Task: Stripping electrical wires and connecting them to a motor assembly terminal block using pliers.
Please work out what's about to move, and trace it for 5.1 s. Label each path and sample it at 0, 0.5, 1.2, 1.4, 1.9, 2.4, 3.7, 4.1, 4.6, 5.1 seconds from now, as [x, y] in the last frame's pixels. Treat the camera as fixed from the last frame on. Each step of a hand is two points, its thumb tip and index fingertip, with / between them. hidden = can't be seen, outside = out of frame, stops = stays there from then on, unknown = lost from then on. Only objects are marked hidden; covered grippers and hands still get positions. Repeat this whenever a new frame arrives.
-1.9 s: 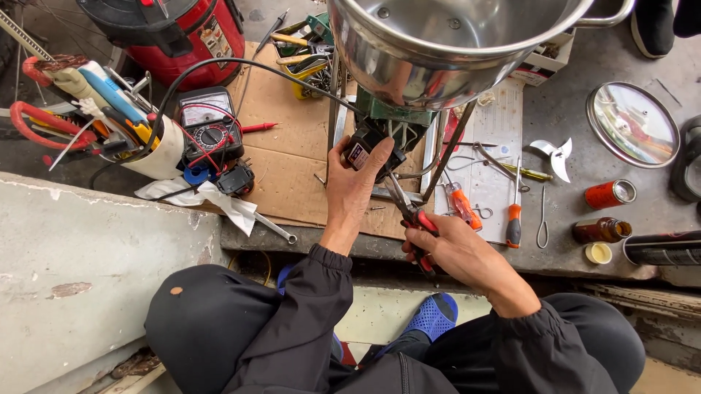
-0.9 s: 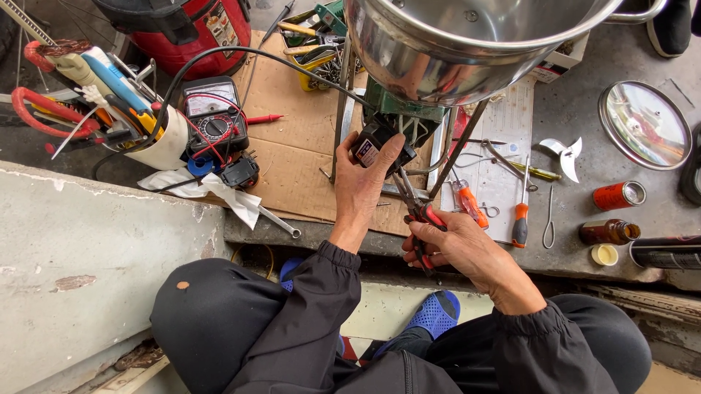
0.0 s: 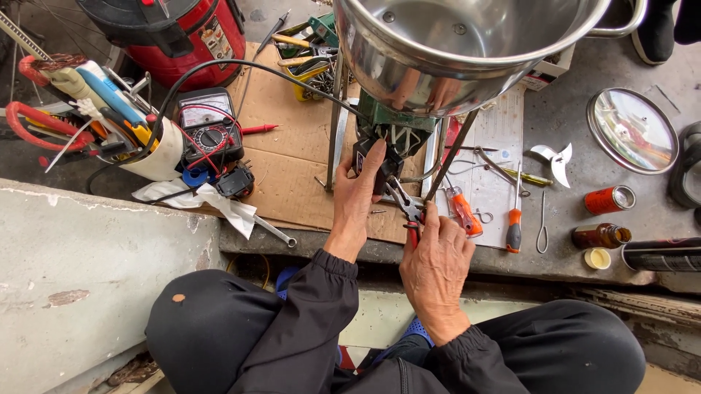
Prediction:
red and black long-nose pliers: [410, 211] [468, 208] [473, 184] stops
left hand: [384, 144]/[356, 158] [370, 139]/[371, 161] [387, 148]/[351, 159] [384, 148]/[358, 151] [378, 147]/[377, 162] [396, 144]/[348, 157] [391, 143]/[344, 147] [397, 144]/[347, 145] [393, 146]/[345, 146] [391, 146]/[344, 146]
right hand: [410, 230]/[430, 199] [458, 217]/[473, 214] [405, 169]/[398, 180] [402, 167]/[394, 176] [402, 167]/[395, 174] [406, 165]/[398, 172] [394, 174]/[397, 165] [401, 166]/[395, 170] [397, 170]/[397, 168] [411, 166]/[412, 161]

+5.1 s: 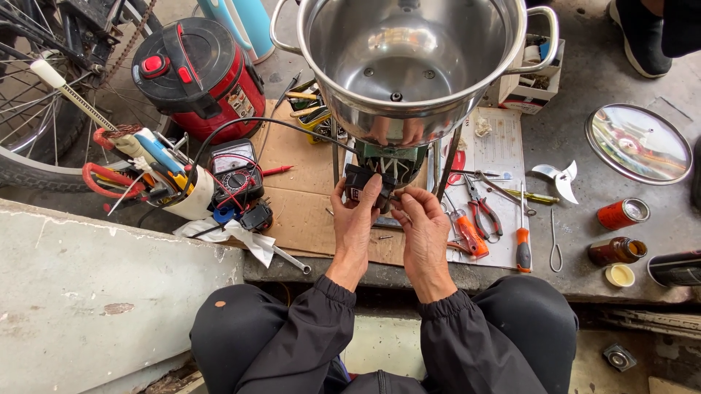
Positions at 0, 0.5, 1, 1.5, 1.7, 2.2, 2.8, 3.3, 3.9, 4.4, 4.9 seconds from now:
left hand: [380, 178]/[347, 181] [380, 178]/[347, 181] [379, 177]/[346, 180] [378, 178]/[344, 181] [379, 179]/[344, 180] [379, 179]/[344, 180] [375, 178]/[343, 179] [365, 176]/[348, 184] [399, 184]/[341, 159] [387, 177]/[339, 167] [380, 176]/[340, 173]
right hand: [404, 194]/[406, 189] [397, 198]/[398, 191] [397, 195]/[393, 193] [395, 195]/[393, 197] [391, 196]/[391, 200] [389, 199]/[390, 199] [392, 199]/[394, 197] [401, 202]/[396, 197] [394, 203]/[389, 199] stops

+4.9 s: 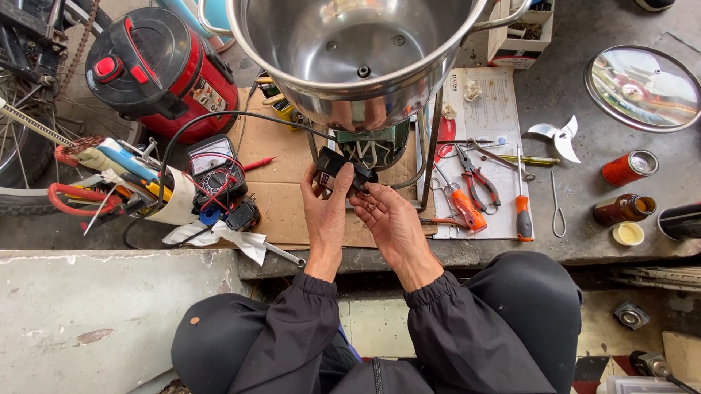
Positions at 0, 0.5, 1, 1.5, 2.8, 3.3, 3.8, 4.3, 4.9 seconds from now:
black switch box: [342, 173] [343, 174] [344, 174] [356, 179] [352, 169] stops
small metal ring: hidden hidden hidden [388, 217] [405, 248] [382, 244] [407, 230] [416, 242] hidden
left hand: [352, 165]/[314, 164] [349, 164]/[319, 167] [351, 166]/[321, 167] [334, 169]/[342, 179] [382, 252]/[384, 243] [364, 241]/[369, 240] [397, 234]/[396, 233] [406, 247]/[414, 245] [398, 243]/[403, 249]
right hand: [373, 186]/[368, 184] [372, 188]/[370, 191] [370, 191]/[372, 197] [413, 206]/[397, 202] [414, 226]/[388, 224] [400, 239]/[396, 232] [487, 234]/[483, 220] outside outside

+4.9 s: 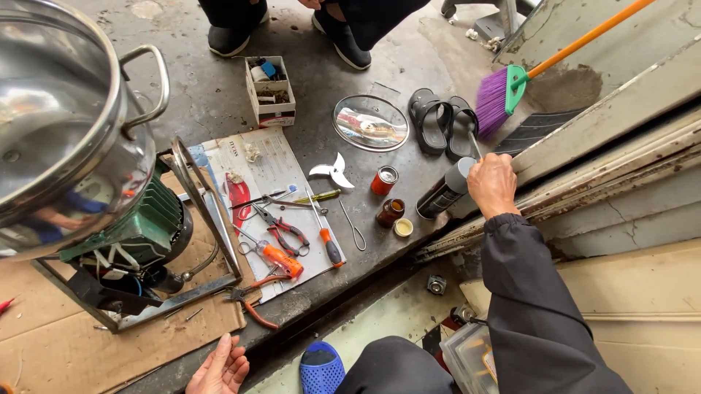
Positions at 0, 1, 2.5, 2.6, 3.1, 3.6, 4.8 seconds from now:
orange-handled knife: [479, 156] [350, 302] [330, 316] [331, 317] [335, 320] [336, 327] [368, 322]
small metal ring: hidden [261, 285] [281, 286] [283, 286] [284, 286] [280, 283] hidden
left hand: [224, 340]/[235, 342] [256, 285]/[275, 281] [268, 297]/[280, 282] [269, 296]/[281, 282] [274, 294]/[280, 282] [272, 293]/[281, 280] [261, 298]/[266, 284]
right hand: [479, 163]/[482, 169] [360, 308]/[348, 292] [342, 341]/[328, 321] [343, 342]/[329, 321] [348, 343]/[329, 323] [348, 334]/[335, 314] [377, 332]/[368, 312]

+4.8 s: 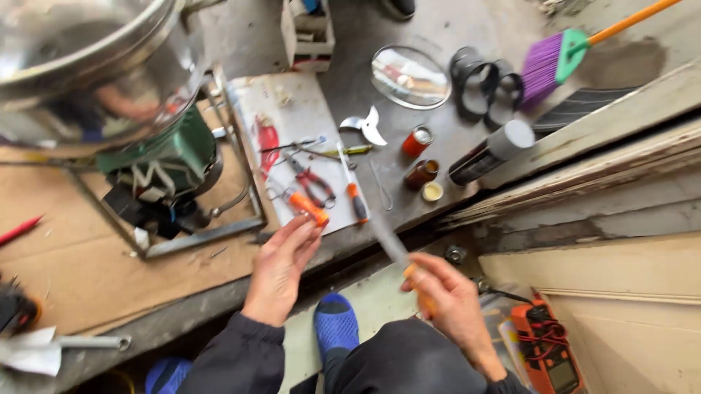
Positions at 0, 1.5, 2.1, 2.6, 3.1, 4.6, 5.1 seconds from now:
small metal ring: hidden [219, 286] [235, 278] [240, 283] [232, 277] stops
left hand: [305, 232]/[308, 220] [207, 284]/[225, 271] [232, 286]/[236, 278] [234, 292]/[237, 276] [217, 280]/[235, 275] [228, 274]/[240, 273] [221, 275]/[235, 274]
right hand: [419, 275]/[410, 256] [248, 260]/[238, 260] [235, 273]/[235, 271] [260, 255]/[263, 259] [260, 259]/[262, 263] [228, 282]/[222, 279] [244, 281]/[236, 273]

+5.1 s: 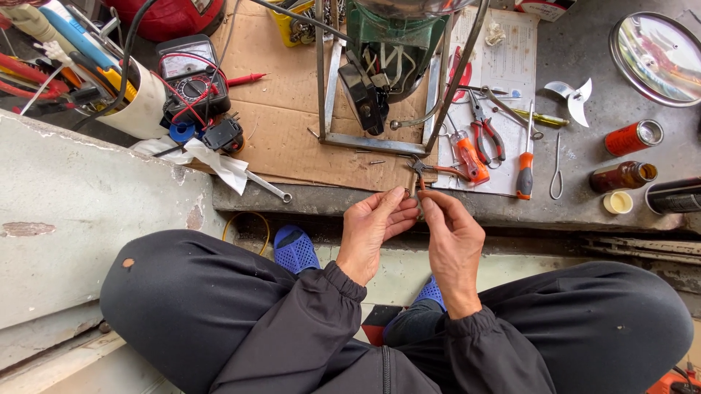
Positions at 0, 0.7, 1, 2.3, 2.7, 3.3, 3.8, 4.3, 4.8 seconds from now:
small metal ring: [409, 194] [408, 201] [407, 198] [405, 199] [407, 197] [408, 198] [414, 194] [472, 145] [508, 65]
left hand: [401, 189]/[405, 194] [404, 191]/[408, 202] [403, 191]/[407, 203] [402, 192]/[405, 203] [396, 200]/[409, 208] [401, 201]/[409, 207] [406, 202]/[419, 203] [463, 143]/[458, 150] [493, 71]/[503, 76]
right hand: [425, 203]/[421, 193] [418, 198]/[418, 199] [417, 199]/[416, 199] [414, 205]/[409, 196] [410, 212]/[407, 199] [408, 219]/[407, 197] [419, 212]/[417, 193] [470, 155]/[481, 132] [502, 93]/[513, 58]

